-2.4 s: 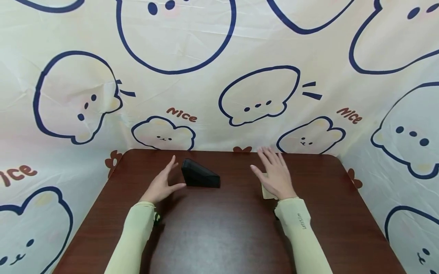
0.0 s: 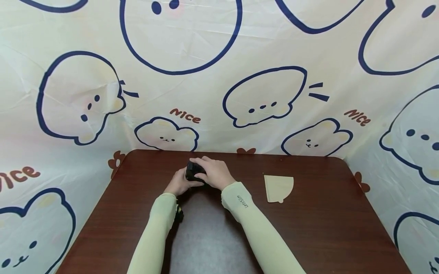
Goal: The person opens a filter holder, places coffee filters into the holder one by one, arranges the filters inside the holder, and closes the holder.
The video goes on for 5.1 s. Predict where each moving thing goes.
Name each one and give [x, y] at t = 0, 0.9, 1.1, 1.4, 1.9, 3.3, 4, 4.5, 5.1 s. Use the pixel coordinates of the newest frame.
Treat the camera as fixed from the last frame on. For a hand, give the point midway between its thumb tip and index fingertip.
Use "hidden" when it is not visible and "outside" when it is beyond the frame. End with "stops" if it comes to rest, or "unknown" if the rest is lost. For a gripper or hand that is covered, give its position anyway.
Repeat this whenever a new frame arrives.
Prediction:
black filter holder with translucent lid: [197, 173] [201, 175] [202, 175] [204, 176] stops
right hand: [188, 167] [196, 164] [198, 164] [201, 163] [207, 163] [221, 164] [235, 169] [237, 172] [238, 172]

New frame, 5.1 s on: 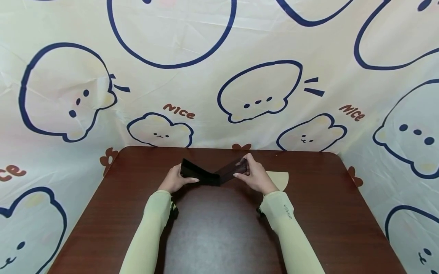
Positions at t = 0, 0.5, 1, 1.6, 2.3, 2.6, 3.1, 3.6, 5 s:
beige paper coffee filter: [279, 180] [279, 180] [279, 180] [279, 180] [279, 180] [279, 180] [264, 179] [264, 178] [262, 172]
right hand: [233, 169] [233, 169] [242, 169] [260, 179] [261, 190] [261, 187] [263, 188] [268, 183] [272, 169]

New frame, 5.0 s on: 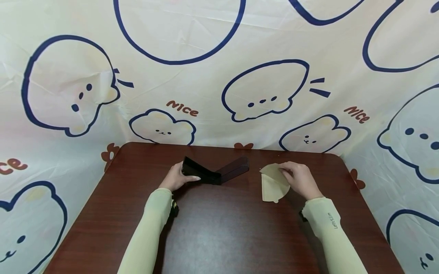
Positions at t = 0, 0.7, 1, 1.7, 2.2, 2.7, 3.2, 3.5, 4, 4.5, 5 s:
beige paper coffee filter: [275, 174] [275, 169] [274, 167] [271, 162] [263, 155] [252, 150] [235, 147] [227, 146] [218, 148] [211, 152] [205, 156]
right hand: [275, 169] [275, 165] [274, 163] [273, 158] [266, 152] [250, 145] [232, 142] [226, 142] [217, 146] [210, 152] [203, 155]

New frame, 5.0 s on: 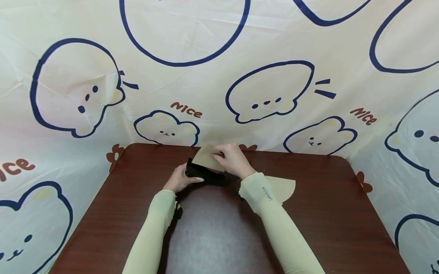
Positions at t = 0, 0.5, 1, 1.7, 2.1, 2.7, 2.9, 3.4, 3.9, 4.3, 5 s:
beige paper coffee filter: [208, 158] [204, 162] [202, 164] [202, 161] [200, 163] [199, 165] [198, 166] [197, 166] [196, 166] [197, 166] [204, 168]
right hand: [207, 157] [201, 159] [199, 161] [201, 160] [199, 162] [198, 163] [197, 164] [196, 165] [195, 165] [195, 163] [211, 150]

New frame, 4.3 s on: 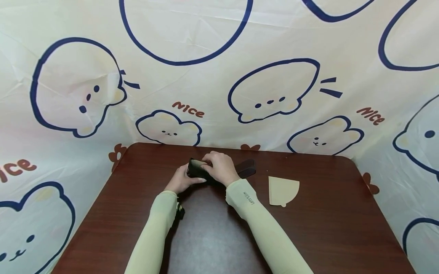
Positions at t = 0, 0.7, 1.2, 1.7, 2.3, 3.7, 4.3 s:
beige paper coffee filter: [283, 190] [283, 190] [283, 190] [283, 190] [283, 190] [280, 187] [281, 180]
right hand: [197, 164] [213, 151] [245, 147] [277, 159] [277, 181] [279, 181] [282, 172]

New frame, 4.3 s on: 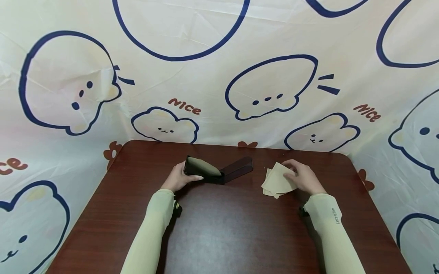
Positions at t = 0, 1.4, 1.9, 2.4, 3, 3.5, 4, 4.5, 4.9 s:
beige paper coffee filter: [279, 178] [270, 176] [270, 175] [268, 174] [275, 166] [282, 169] [281, 161] [281, 154] [280, 150]
right hand: [279, 169] [277, 179] [277, 183] [273, 185] [280, 172] [286, 169] [288, 168] [287, 160] [288, 158]

